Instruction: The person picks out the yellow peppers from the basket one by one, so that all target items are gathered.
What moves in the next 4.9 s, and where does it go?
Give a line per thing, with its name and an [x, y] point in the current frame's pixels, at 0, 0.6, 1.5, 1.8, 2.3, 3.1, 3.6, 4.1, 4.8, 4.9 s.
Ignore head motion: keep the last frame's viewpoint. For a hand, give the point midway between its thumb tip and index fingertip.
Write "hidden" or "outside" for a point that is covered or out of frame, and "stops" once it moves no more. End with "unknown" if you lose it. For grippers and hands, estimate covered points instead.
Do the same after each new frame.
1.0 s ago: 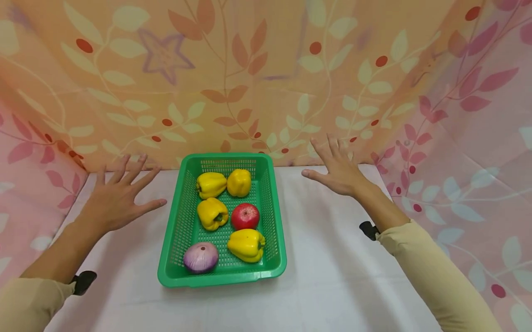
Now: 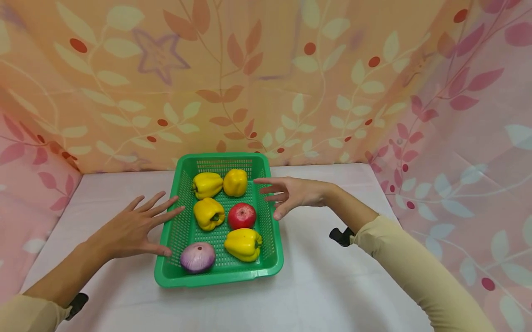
yellow bell pepper: [243, 244] [243, 244] [242, 248] [243, 248] [246, 249] [242, 253] [236, 252] [228, 233] [264, 181] [272, 174]
right hand: [260, 199] [244, 218] [227, 234] [225, 235] [228, 241] [232, 248] [226, 247] [221, 224] [264, 170] [274, 164]

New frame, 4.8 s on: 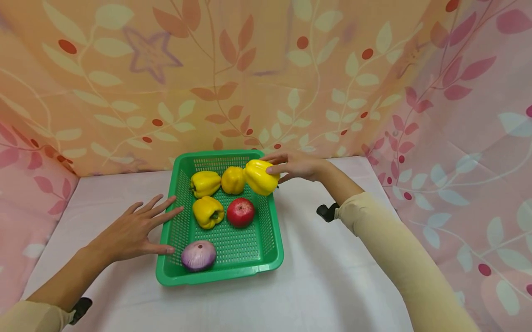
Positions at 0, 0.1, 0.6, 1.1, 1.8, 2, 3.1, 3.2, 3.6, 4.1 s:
yellow bell pepper: [261, 177] [269, 170] [308, 156] [330, 171] [337, 179] stops
right hand: [261, 167] [271, 160] [313, 147] [337, 163] [347, 171] [347, 172] [304, 143] [294, 143] [262, 147] [230, 160]

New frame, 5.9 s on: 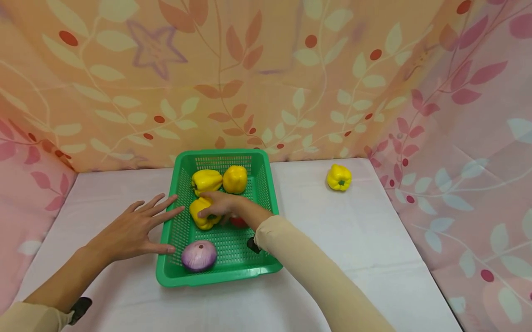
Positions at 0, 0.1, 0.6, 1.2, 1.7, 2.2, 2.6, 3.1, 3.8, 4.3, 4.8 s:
yellow bell pepper: [205, 214] [204, 214] [204, 216] [205, 206] [230, 193] [274, 173] [300, 173] [312, 178] [312, 181] stops
right hand: [196, 206] [196, 206] [196, 209] [198, 196] [225, 182] [271, 163] [297, 164] [311, 169] [311, 173] [313, 167] [304, 152]

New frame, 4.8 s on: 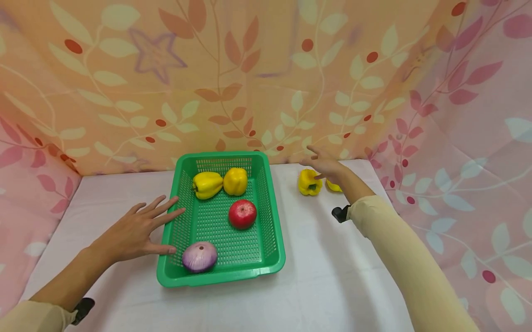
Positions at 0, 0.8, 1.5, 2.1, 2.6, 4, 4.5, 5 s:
yellow bell pepper: [235, 182] [235, 182] [235, 182] [234, 182] [234, 182] [246, 162] [282, 167] [316, 182]
right hand: [303, 153] [255, 151] [234, 159] [230, 169] [230, 173] [245, 153] [283, 161] [320, 177]

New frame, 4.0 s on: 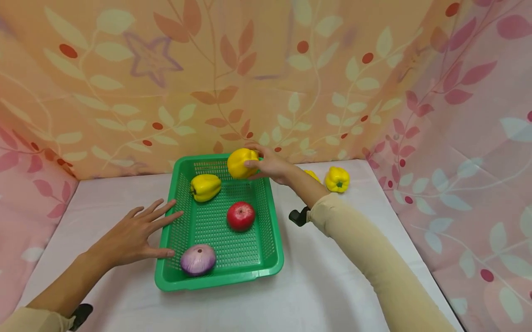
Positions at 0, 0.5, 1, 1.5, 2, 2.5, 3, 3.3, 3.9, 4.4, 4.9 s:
yellow bell pepper: [243, 164] [279, 169] [313, 184] [339, 195] [346, 197] [348, 202] [355, 205] [353, 204] [351, 205] stops
right hand: [242, 155] [281, 163] [317, 178] [343, 190] [350, 194] [353, 193] [358, 198] [360, 198] [356, 197] [355, 190] [332, 158]

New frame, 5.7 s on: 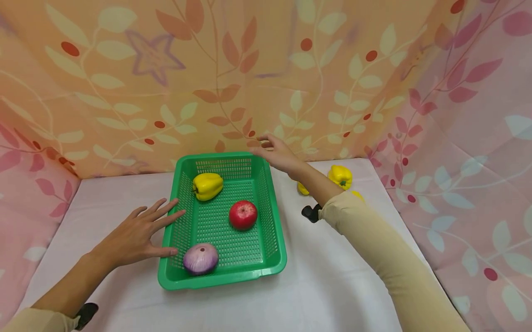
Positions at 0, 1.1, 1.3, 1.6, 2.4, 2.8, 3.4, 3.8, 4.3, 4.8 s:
yellow bell pepper: [208, 186] [208, 186] [208, 186] [206, 187] [202, 194] [205, 196] [231, 191] [269, 190] [308, 190] [319, 204]
right hand: [252, 144] [213, 165] [209, 169] [204, 175] [198, 188] [201, 191] [228, 187] [268, 186] [307, 189] [319, 202]

